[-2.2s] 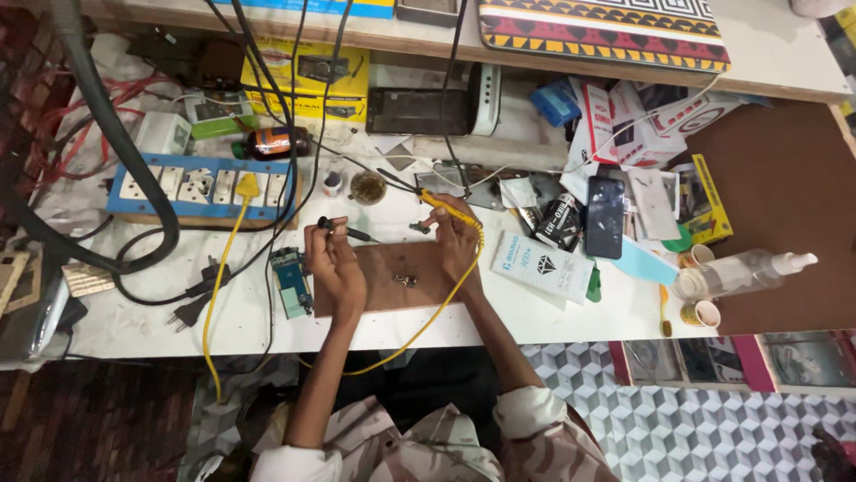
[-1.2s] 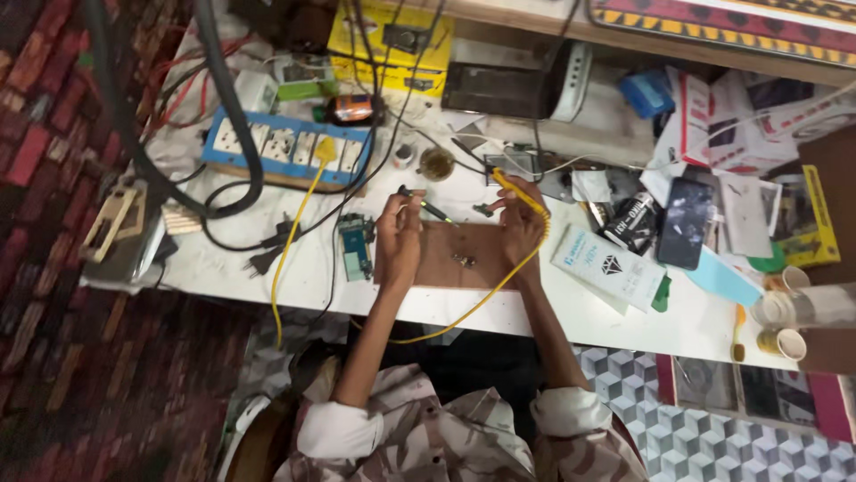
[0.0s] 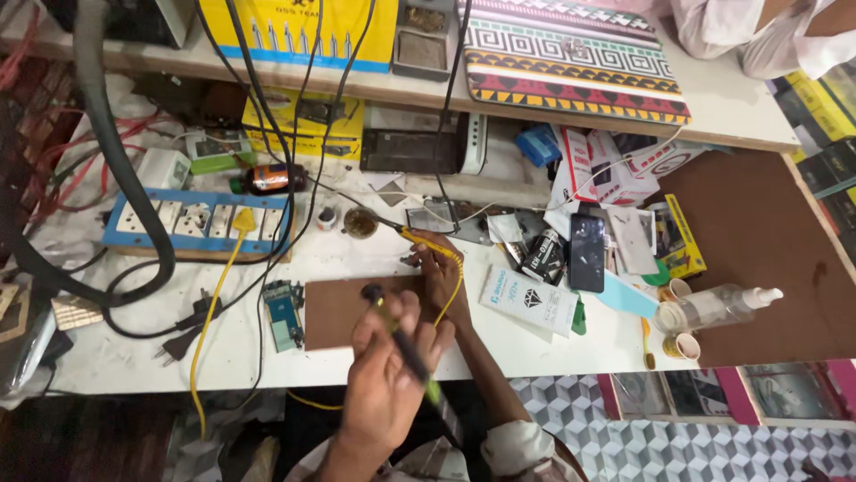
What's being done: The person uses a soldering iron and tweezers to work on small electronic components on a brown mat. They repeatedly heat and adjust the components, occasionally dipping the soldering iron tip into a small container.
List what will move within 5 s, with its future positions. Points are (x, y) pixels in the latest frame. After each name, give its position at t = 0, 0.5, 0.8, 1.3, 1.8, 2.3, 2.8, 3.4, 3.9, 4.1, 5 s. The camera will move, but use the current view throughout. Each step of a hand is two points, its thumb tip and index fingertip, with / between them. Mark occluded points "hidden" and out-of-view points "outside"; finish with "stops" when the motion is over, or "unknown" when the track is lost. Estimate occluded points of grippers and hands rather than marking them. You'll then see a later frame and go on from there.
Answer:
yellow soldering iron: (412, 237) (413, 239) (411, 245) (432, 242) (512, 305) (502, 306) (499, 307) (497, 312) (492, 311) (492, 310) (462, 312)
black and yellow precision screwdriver: (412, 359) (385, 290) (391, 297) (371, 290) (382, 272) (396, 286) (402, 289) stops
left hand: (386, 323)/(393, 322) (371, 278)/(380, 278) (380, 287)/(382, 284) (347, 278)/(359, 272) (367, 260)/(379, 259) (385, 272)/(397, 274) (394, 276)/(405, 281) (397, 287)/(406, 286) (396, 289)/(405, 283) (393, 290)/(404, 282) (388, 288)/(401, 283)
right hand: (419, 247)/(412, 236) (418, 249)/(411, 239) (416, 254)/(407, 242) (443, 262)/(441, 250) (553, 302)/(533, 302) (537, 290)/(517, 294) (531, 291)/(513, 296) (532, 294)/(514, 300) (526, 297)/(509, 304) (529, 298)/(511, 305) (450, 301)/(451, 308)

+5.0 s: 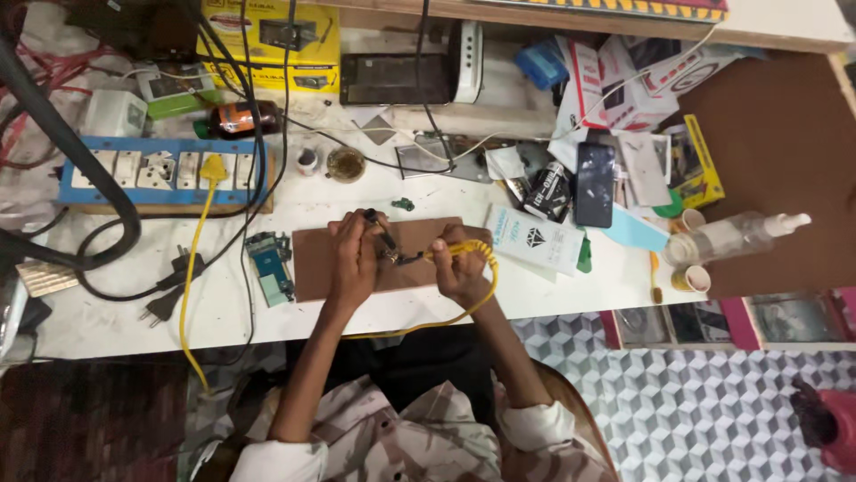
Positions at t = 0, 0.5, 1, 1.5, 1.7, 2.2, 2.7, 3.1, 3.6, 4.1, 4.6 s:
yellow soldering iron: (448, 250) (436, 246) (442, 248) (496, 252) (499, 245) (516, 238) (432, 180) (396, 178) (398, 180) (503, 239) (501, 241)
black and yellow precision screwdriver: (384, 236) (380, 234) (387, 239) (376, 229) (373, 231) (364, 232) (346, 241) (337, 238) (329, 241) (358, 227) (383, 222)
left hand: (366, 229)/(381, 223) (368, 229)/(377, 229) (377, 236)/(382, 232) (365, 222)/(372, 220) (365, 224)/(373, 222) (347, 219)/(357, 215) (327, 232)/(339, 228) (307, 232)/(324, 223) (301, 234)/(315, 223) (339, 218)/(354, 215) (374, 208)/(385, 214)
right hand: (435, 240)/(437, 247) (436, 247)/(432, 246) (444, 249)/(450, 239) (526, 256)/(515, 249) (531, 253)/(519, 246) (546, 257)/(535, 240) (447, 191)/(445, 180) (408, 186)/(408, 175) (408, 187)/(408, 176) (541, 240)/(520, 233) (532, 229)/(510, 230)

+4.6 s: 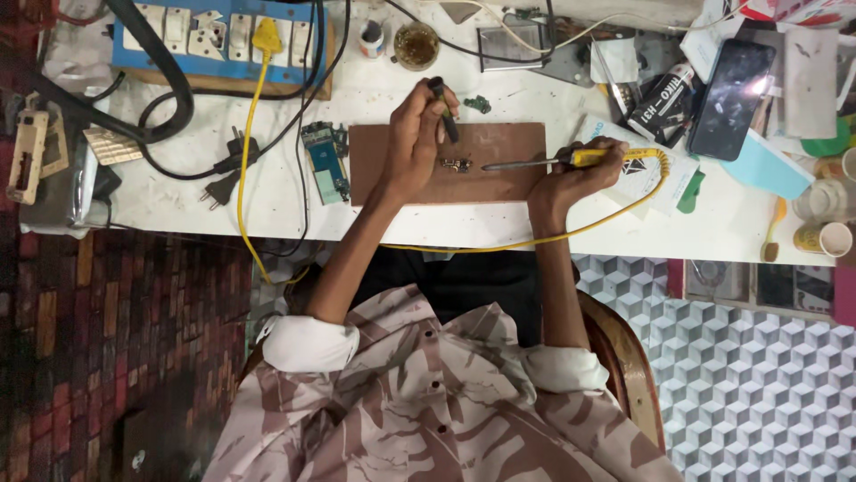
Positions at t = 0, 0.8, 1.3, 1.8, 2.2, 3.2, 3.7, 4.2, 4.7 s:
yellow soldering iron: (583, 158) (574, 149) (572, 146) (563, 148) (554, 139) (539, 130) (517, 146) stops
black and yellow precision screwdriver: (445, 116) (454, 120) (456, 121) (453, 124) (450, 114) (452, 100) (441, 113) stops
left hand: (437, 97)/(449, 106) (445, 101)/(463, 97) (440, 111)/(457, 105) (437, 108)/(449, 103) (436, 99)/(448, 106) (429, 92)/(443, 96) (423, 95)/(444, 91) (422, 102)/(443, 96) (422, 106)/(442, 97)
right hand: (628, 148)/(598, 146) (618, 146)/(607, 140) (616, 137)/(591, 137) (571, 136)/(602, 118) (589, 121)/(567, 128) (529, 142)/(539, 129) (528, 127)/(527, 127) (520, 129)/(514, 136) (515, 143)/(514, 142)

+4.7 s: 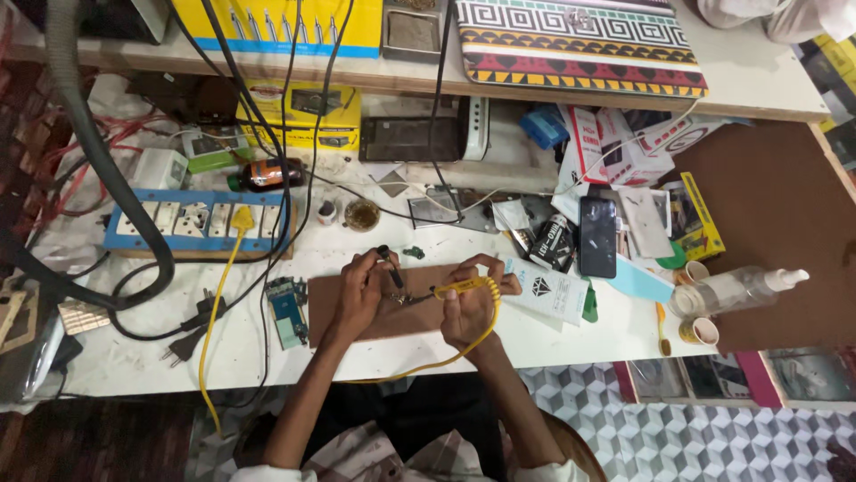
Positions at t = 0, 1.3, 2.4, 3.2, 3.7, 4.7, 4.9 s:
yellow soldering iron: (447, 289) (460, 268) (482, 296) (428, 233) (432, 238) (508, 278) (505, 287)
black and yellow precision screwdriver: (393, 272) (400, 254) (403, 277) (396, 276) (383, 270) (398, 277) (399, 278)
right hand: (448, 288)/(447, 288) (456, 277)/(457, 273) (476, 283)/(483, 286) (429, 241)/(433, 231) (435, 242)/(438, 232) (535, 267)/(518, 275) (530, 272)/(517, 279)

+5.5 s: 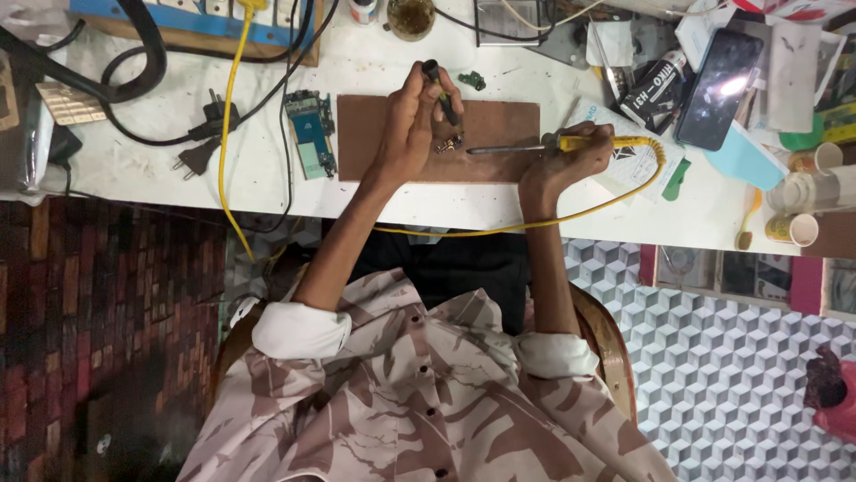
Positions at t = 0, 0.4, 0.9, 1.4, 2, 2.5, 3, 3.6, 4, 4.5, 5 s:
yellow soldering iron: (568, 142) (570, 138) (567, 138) (584, 156) (640, 149) (633, 164) (612, 170) (613, 142) (571, 130) (565, 131) (559, 127)
black and yellow precision screwdriver: (443, 100) (440, 97) (430, 95) (425, 110) (419, 84) (426, 99) (421, 104) (422, 60) (434, 84) (451, 88) (446, 90)
left hand: (433, 79)/(452, 87) (428, 77)/(444, 85) (420, 80)/(438, 86) (415, 91)/(431, 99) (402, 57)/(421, 69) (415, 70)/(433, 82) (412, 83)/(431, 93) (413, 38)/(431, 47) (422, 63)/(441, 75) (443, 67)/(457, 77) (439, 70)/(455, 79)
right hand: (609, 130)/(586, 138) (612, 131)/(587, 137) (596, 138)/(595, 128) (617, 156)/(595, 149) (656, 155)/(643, 160) (673, 161)/(638, 166) (656, 172)/(621, 172) (663, 139)/(627, 141) (616, 120)/(587, 131) (610, 118)/(588, 123) (602, 117)/(579, 123)

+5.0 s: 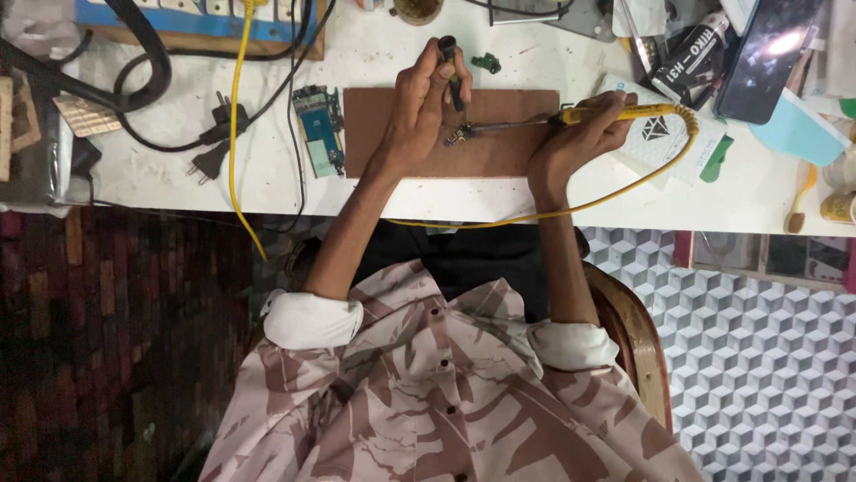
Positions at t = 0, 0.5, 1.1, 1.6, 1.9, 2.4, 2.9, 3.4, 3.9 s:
yellow soldering iron: (575, 116) (579, 124) (540, 111) (547, 131) (593, 88) (498, 1) (480, 16) (482, 23) (580, 88)
left hand: (445, 64)/(462, 72) (451, 65)/(460, 81) (438, 67)/(456, 75) (438, 79)/(455, 86) (438, 77)/(456, 81) (442, 72)/(456, 89) (446, 70)/(454, 91) (446, 71)/(457, 87) (445, 72)/(460, 79)
right hand: (621, 104)/(597, 111) (591, 126)/(629, 112) (558, 87)/(549, 105) (560, 114)/(553, 126) (623, 81)/(609, 82) (510, 4)/outside (488, 27)/(493, 14) (485, 24)/(490, 13) (612, 99)/(595, 87)

